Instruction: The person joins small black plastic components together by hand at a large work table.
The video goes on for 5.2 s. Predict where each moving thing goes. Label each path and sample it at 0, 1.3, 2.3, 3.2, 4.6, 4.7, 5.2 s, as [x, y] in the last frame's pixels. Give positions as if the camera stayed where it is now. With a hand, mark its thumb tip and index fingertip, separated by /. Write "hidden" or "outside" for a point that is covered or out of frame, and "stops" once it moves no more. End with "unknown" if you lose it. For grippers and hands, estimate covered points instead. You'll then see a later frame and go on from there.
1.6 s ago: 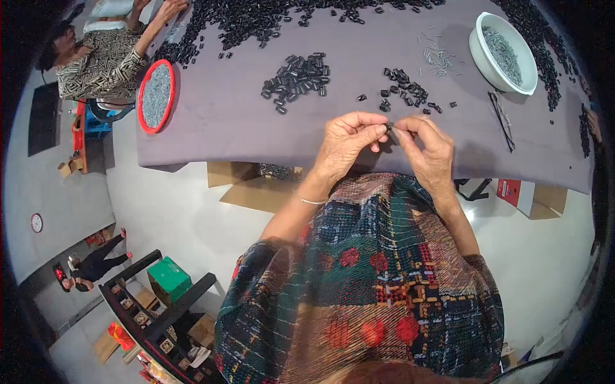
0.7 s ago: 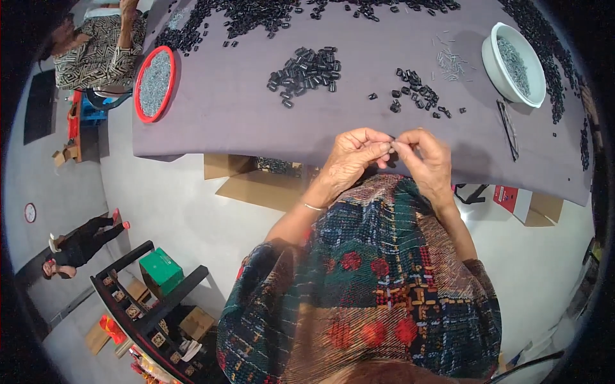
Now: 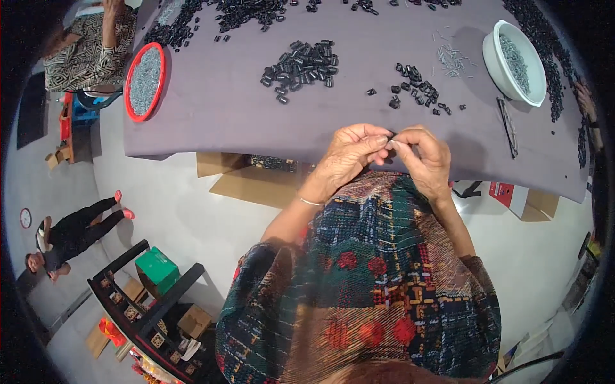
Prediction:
small black plastic clip piece: [390, 136] [389, 126] [383, 122] [382, 125] [389, 131] [389, 131] [393, 134]
small black plastic clip piece: [394, 104] [394, 104] [399, 109] [413, 131] [406, 134] stops
thin metal spring pin: [390, 141] [389, 130] [382, 125] [387, 127] [396, 133] [395, 133] hidden
left hand: [379, 137]/[388, 134] [376, 128]/[384, 125] [370, 124]/[375, 119] [369, 124]/[375, 118] [379, 132]/[384, 123] [381, 133]/[383, 125] [382, 136]/[384, 128]
right hand: [393, 144]/[398, 141] [406, 127]/[407, 122] [398, 116]/[401, 104] [411, 139]/[410, 121] [408, 143]/[409, 130] stops

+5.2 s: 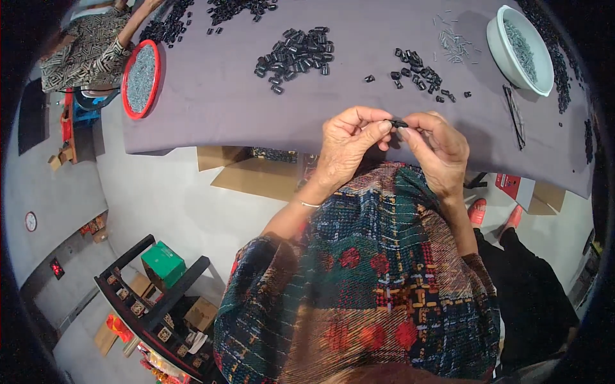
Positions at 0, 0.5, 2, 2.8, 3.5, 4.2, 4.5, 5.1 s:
left hand: [383, 124]/[385, 116] [385, 123]/[387, 117] [366, 118]/[361, 115] [376, 122]/[368, 119] [353, 96]/[348, 87] [370, 81]/[370, 69] [388, 85]/[387, 76] [380, 89]/[376, 83]
right hand: [407, 130]/[407, 119] [403, 128]/[404, 120] [374, 121]/[376, 116] [388, 129]/[390, 125] [404, 112]/[408, 109] [419, 103]/[422, 96] [435, 90]/[437, 83] [434, 81]/[435, 75]

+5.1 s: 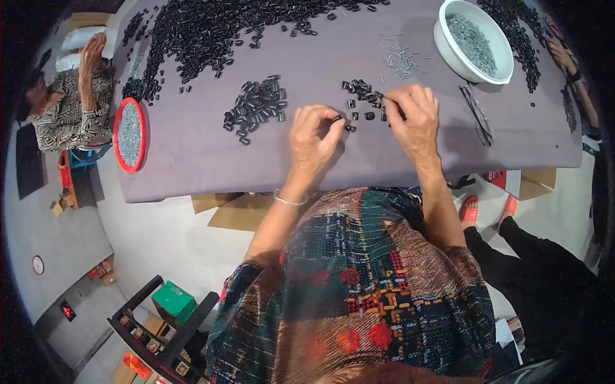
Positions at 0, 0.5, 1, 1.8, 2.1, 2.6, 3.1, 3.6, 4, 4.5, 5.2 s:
small black plastic clip piece: [337, 118] [338, 119] [341, 114] [331, 115] [343, 133] [354, 148] [356, 167] [341, 156] [339, 157] [340, 154] [340, 139]
small black plastic clip piece: [351, 128] [351, 128] [351, 128] [351, 128] [351, 128] [351, 128] [351, 128] [352, 127] [360, 129] [357, 136] [367, 131]
thin metal spring pin: hidden hidden hidden [365, 121] [356, 134] [355, 153] [358, 169] [342, 158] [341, 158] [341, 156] hidden
left hand: [337, 123]/[332, 118] [340, 123]/[333, 117] [339, 120]/[334, 115] [329, 121]/[327, 113] [336, 138]/[336, 124] [346, 154]/[347, 144] [351, 166]/[353, 161] [333, 156]/[334, 149] [332, 157]/[335, 150] [332, 154]/[335, 148] [347, 133]/[347, 127]
right hand: [387, 102]/[387, 98] [382, 114]/[379, 104] [364, 98]/[364, 90] [375, 120]/[375, 116] [365, 138]/[367, 133] [363, 155]/[364, 150] [360, 170]/[360, 165] [364, 130]/[359, 123] [369, 134]/[368, 126] [365, 140]/[364, 132] [375, 135]/[375, 130]

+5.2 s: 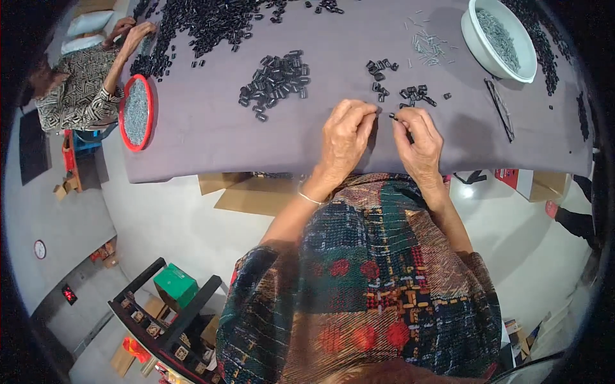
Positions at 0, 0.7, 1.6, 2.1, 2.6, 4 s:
small black plastic clip piece: [363, 122] [364, 107] stops
small black plastic clip piece: [392, 115] [391, 121] [355, 127] [360, 125] [367, 131] [368, 132]
left hand: [370, 116]/[370, 109] [364, 120]/[364, 113] [348, 128]/[354, 121] [350, 127]/[356, 120] [359, 131]/[363, 125] [360, 136]/[365, 132]
right hand: [399, 120]/[400, 114] [391, 127]/[397, 121] [380, 119]/[377, 113] [379, 125]/[377, 118] [379, 135]/[380, 128] [375, 137]/[377, 135]

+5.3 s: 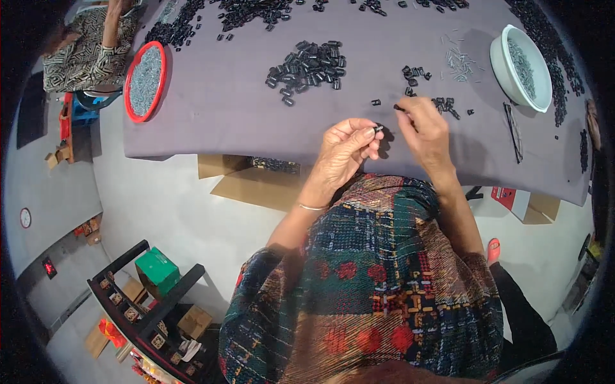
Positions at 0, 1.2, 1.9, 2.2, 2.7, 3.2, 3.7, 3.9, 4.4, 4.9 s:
small black plastic clip piece: [399, 108] [415, 136] [414, 137] [413, 139] [408, 143] [405, 138] [401, 135] [400, 135] hidden hidden
small black plastic clip piece: [378, 128] [395, 136] [398, 139] [400, 140] [400, 141] [401, 137] [397, 134] [397, 134] hidden hidden
thin metal spring pin: [378, 130] [400, 135] [403, 140] [405, 140] hidden hidden hidden hidden hidden hidden
left hand: [366, 131]/[372, 125] [386, 135]/[390, 131] [389, 139]/[393, 133] [390, 139]/[392, 133] [391, 142]/[393, 135] [395, 140]/[396, 135] [391, 140]/[390, 134] [391, 140]/[389, 133] [390, 141]/[384, 132] [391, 142]/[380, 136]
right hand: [400, 114]/[399, 103] [419, 140]/[418, 126] [418, 144]/[416, 130] [417, 147]/[417, 132] [412, 150]/[413, 136] [410, 146]/[411, 134] [404, 140]/[405, 131] [404, 139]/[405, 131] [400, 141]/[402, 134] [397, 142]/[399, 137]

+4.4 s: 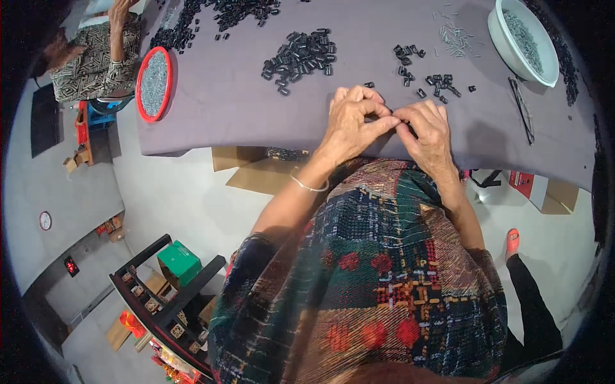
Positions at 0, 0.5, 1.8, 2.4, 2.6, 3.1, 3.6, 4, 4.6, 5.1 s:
thin metal spring pin: hidden hidden hidden hidden hidden [413, 87] [407, 97] [427, 96] [428, 100] [428, 102]
left hand: [389, 123]/[383, 115] [391, 124]/[380, 119] [308, 57]/[302, 46] [334, 68]/[334, 52] [354, 106]/[352, 91] [399, 93]/[398, 83] [399, 103]/[399, 100] [388, 90]/[388, 88] [391, 76]/[384, 69] [388, 79]/[385, 72]
right hand: [400, 123]/[400, 115] [397, 124]/[398, 118] [355, 281]/[333, 278] [438, 60]/[440, 52] [437, 59]/[438, 52] [420, 90]/[416, 87] [414, 97]/[409, 96] [431, 100]/[434, 95] [431, 107]/[435, 102] [432, 108]/[437, 103]

